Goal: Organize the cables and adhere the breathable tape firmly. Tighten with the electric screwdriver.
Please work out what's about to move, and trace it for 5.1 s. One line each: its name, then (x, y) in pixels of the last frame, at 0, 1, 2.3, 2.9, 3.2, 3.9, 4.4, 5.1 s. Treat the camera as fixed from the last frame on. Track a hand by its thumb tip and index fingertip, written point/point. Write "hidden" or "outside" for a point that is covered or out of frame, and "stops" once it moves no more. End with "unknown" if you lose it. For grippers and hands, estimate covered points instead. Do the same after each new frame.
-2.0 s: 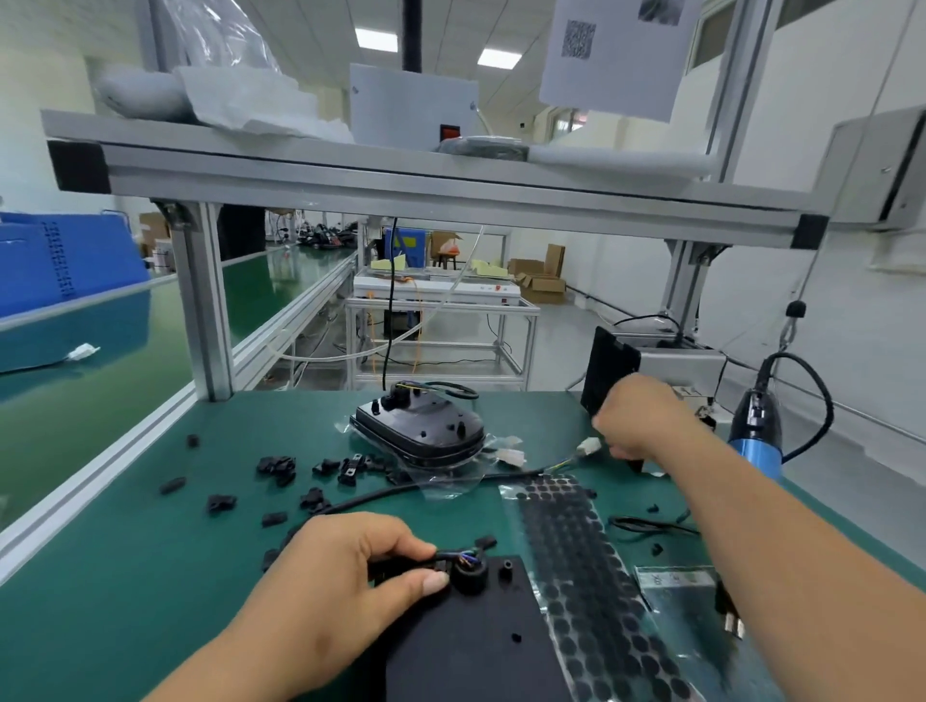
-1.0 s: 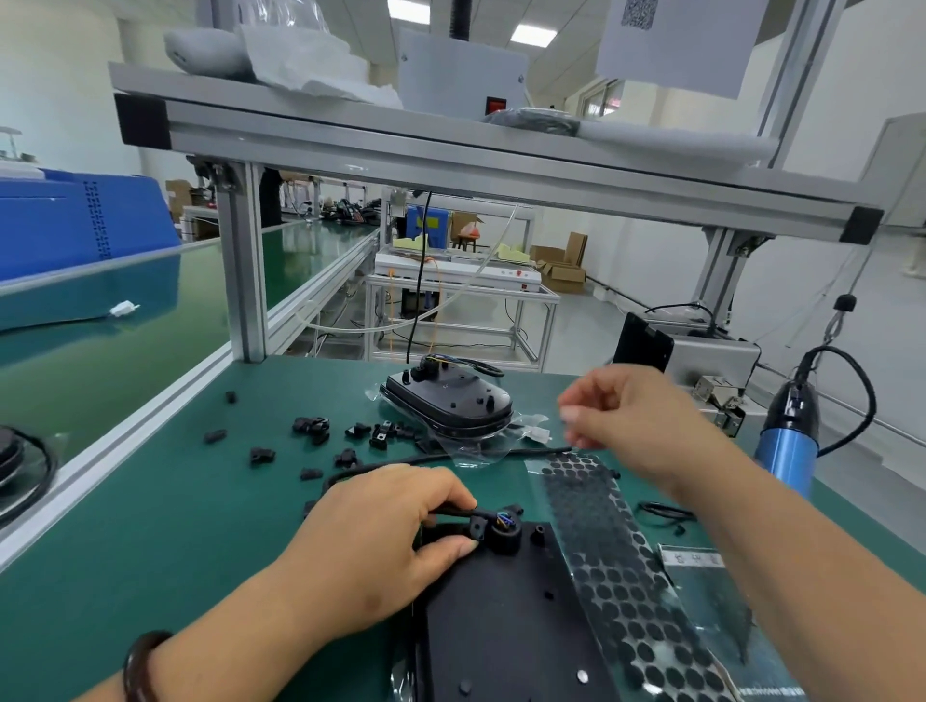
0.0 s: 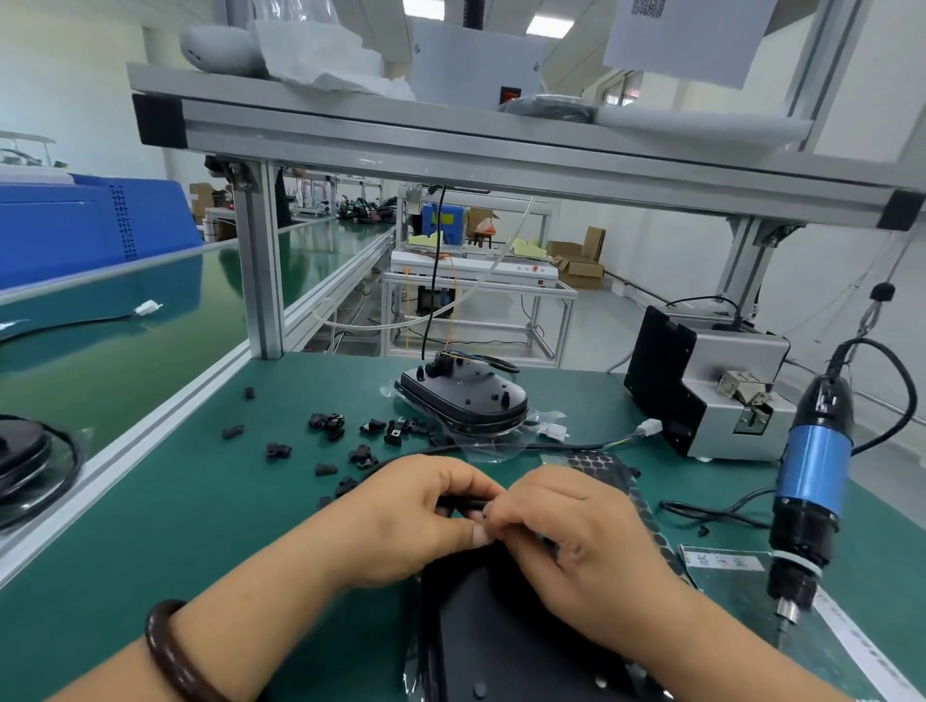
blue and black electric screwdriver: (813, 466) (813, 466) (813, 466) (813, 466) (813, 466) (709, 285) (568, 309) (529, 313)
left hand: (493, 532)/(517, 514) (486, 517)/(506, 504) (472, 514)/(480, 498) (499, 523)/(486, 492) (501, 527)/(484, 501) stops
right hand: (496, 514)/(487, 526) (495, 502)/(489, 506) (486, 518)/(493, 529) (551, 500)/(524, 463) (860, 435)/(850, 464) (655, 252)/(638, 264) (524, 286)/(532, 286) (487, 290)/(488, 282)

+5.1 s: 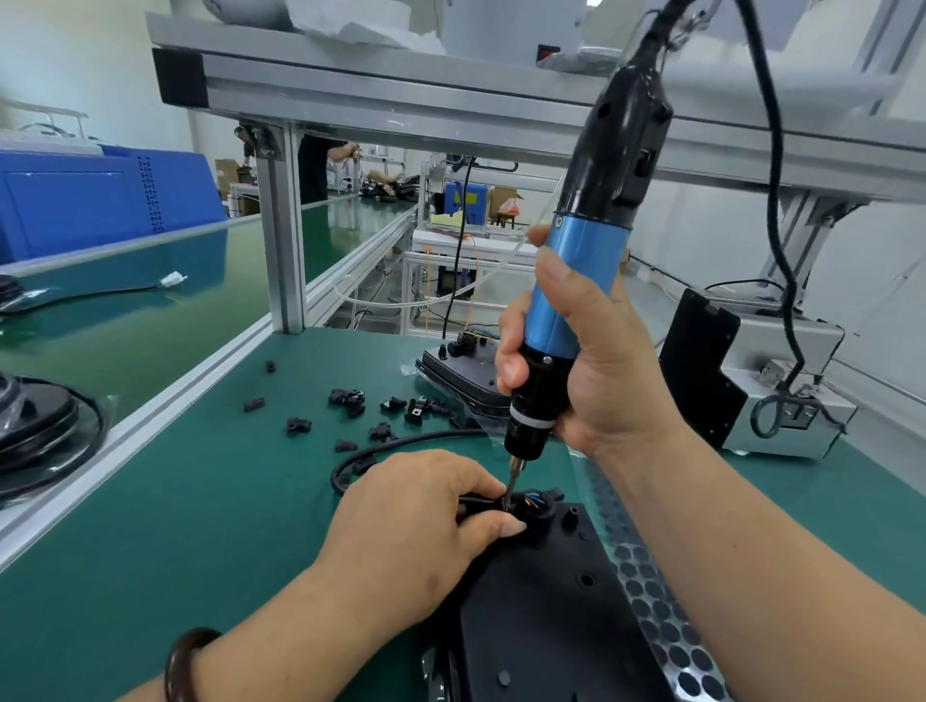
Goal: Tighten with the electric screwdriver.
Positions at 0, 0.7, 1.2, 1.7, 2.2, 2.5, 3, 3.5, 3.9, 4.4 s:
black lamp housing with cable: (547, 617) (547, 617) (541, 617) (541, 618) (540, 619) (528, 625) (523, 622) (521, 579) (547, 566) (547, 566)
blue and black electric screwdriver: (576, 282) (557, 285) (559, 294) (567, 293) (571, 293) (560, 295) (646, 235) (850, 431) (854, 436) (892, 445)
clear sheet of round black stickers: (644, 593) (644, 593) (644, 593) (644, 593) (644, 593) (644, 593) (644, 593) (644, 593) (644, 593) (691, 520)
left hand: (530, 517)/(509, 482) (529, 528)/(512, 487) (530, 524)/(508, 475) (523, 525)/(520, 485) (497, 527)/(517, 493) (507, 528)/(517, 491) (516, 530)/(513, 485) (526, 511)/(514, 512) (546, 401)/(550, 391) (608, 435)/(623, 436)
right hand: (526, 258)/(526, 251) (508, 274)/(495, 256) (511, 285)/(488, 258) (519, 283)/(499, 266) (522, 287)/(500, 254) (517, 292)/(488, 271) (591, 221)/(571, 229) (814, 403)/(827, 392) (800, 416)/(822, 396) (856, 406)/(834, 412)

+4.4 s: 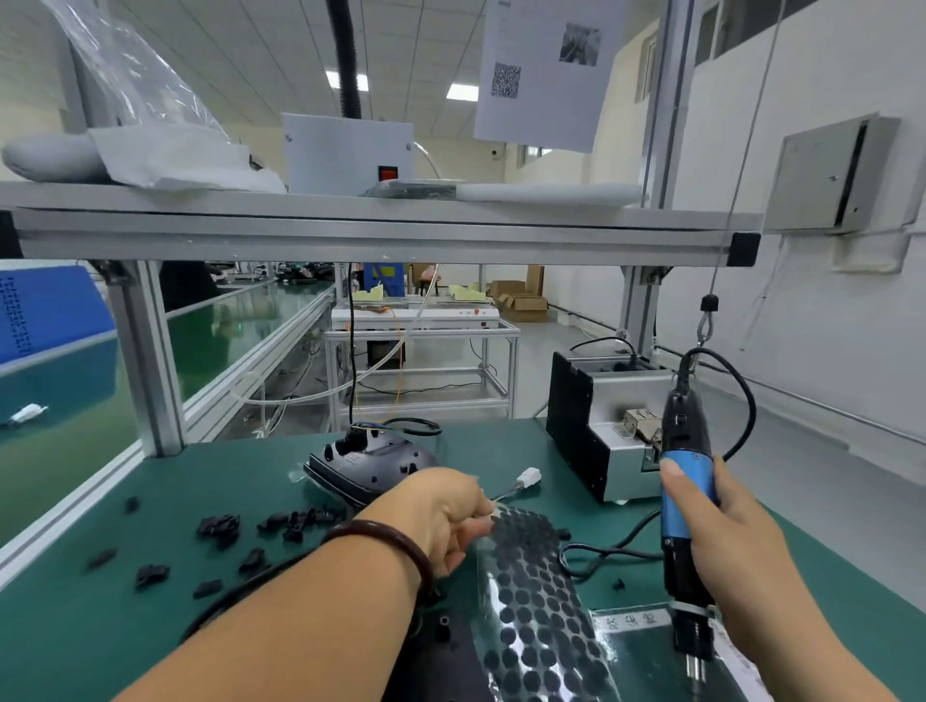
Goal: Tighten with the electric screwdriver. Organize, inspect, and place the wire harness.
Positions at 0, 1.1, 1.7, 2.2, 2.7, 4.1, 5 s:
black lamp housing with cable: (437, 677) (437, 677) (437, 677) (437, 677) (437, 677) outside outside
clear sheet of round black stickers: (535, 608) (518, 608) (511, 595) (500, 611) (465, 619) stops
left hand: (487, 516)/(499, 515) (452, 494)/(434, 465) (431, 491)/(407, 457) (433, 482)/(427, 422) (385, 480)/(405, 433) outside/(395, 675) outside/(391, 694)
right hand: (664, 459)/(656, 464) (463, 481)/(466, 495) (479, 461)/(476, 489) (464, 444)/(459, 471) (443, 439)/(433, 448) outside outside

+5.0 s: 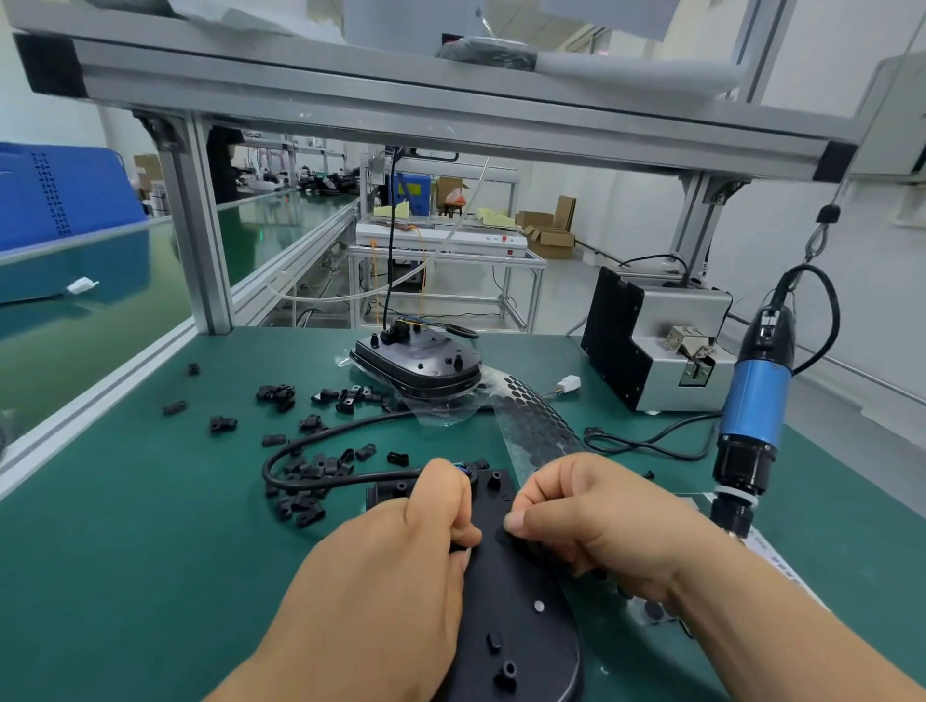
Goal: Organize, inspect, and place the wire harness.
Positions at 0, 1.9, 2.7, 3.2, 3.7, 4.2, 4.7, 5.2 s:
black lamp housing with cable: (499, 586) (509, 581) (458, 567) (458, 567) (483, 587) (463, 569) (447, 570) (350, 510)
left hand: (469, 540)/(473, 505) (501, 540)/(490, 553) (394, 370)/(370, 383) (562, 306)/(547, 320) (637, 647)/(608, 505) (362, 406)/(398, 411) (362, 590)/(330, 556) (275, 502)/(185, 473)
right hand: (500, 535)/(523, 541) (522, 475)/(543, 507) (543, 454)/(564, 492) (526, 359)/(556, 306) (594, 376)/(523, 345) (590, 421)/(541, 413) (525, 525)/(500, 478) (456, 452)/(407, 436)

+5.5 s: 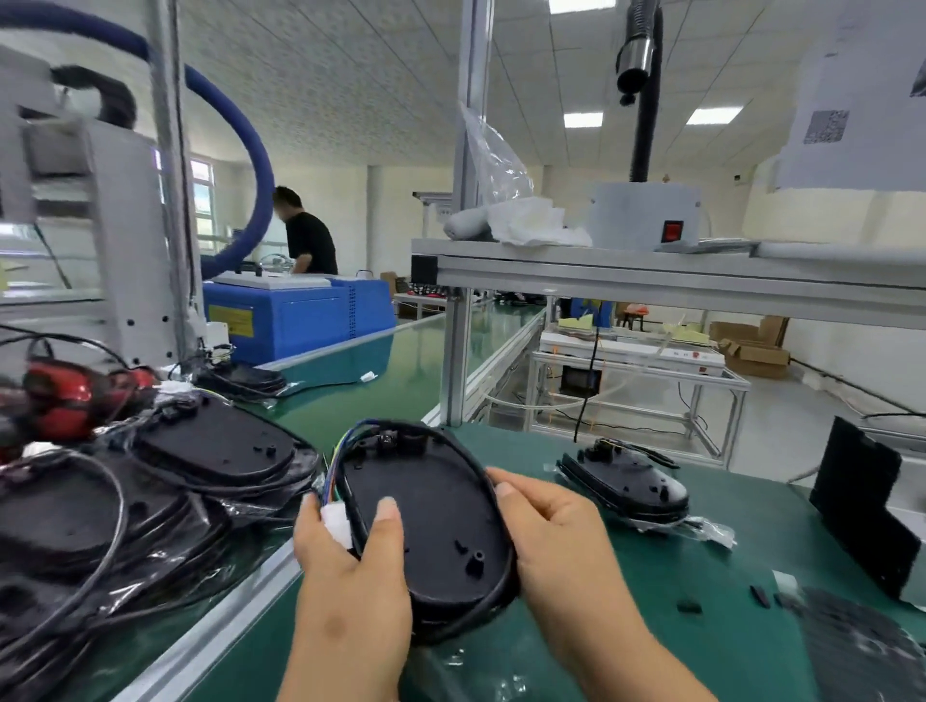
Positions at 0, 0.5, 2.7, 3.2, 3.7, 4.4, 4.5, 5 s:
black lamp housing with cable: (422, 521) (167, 408) hidden hidden hidden hidden hidden hidden
black lamp housing with cable: (625, 482) (625, 482) hidden hidden hidden (645, 637) (654, 639) (652, 649)
left hand: (384, 487)/(308, 476) (90, 380)/outside unknown
right hand: (491, 489)/(465, 478) (238, 386)/(210, 382) unknown

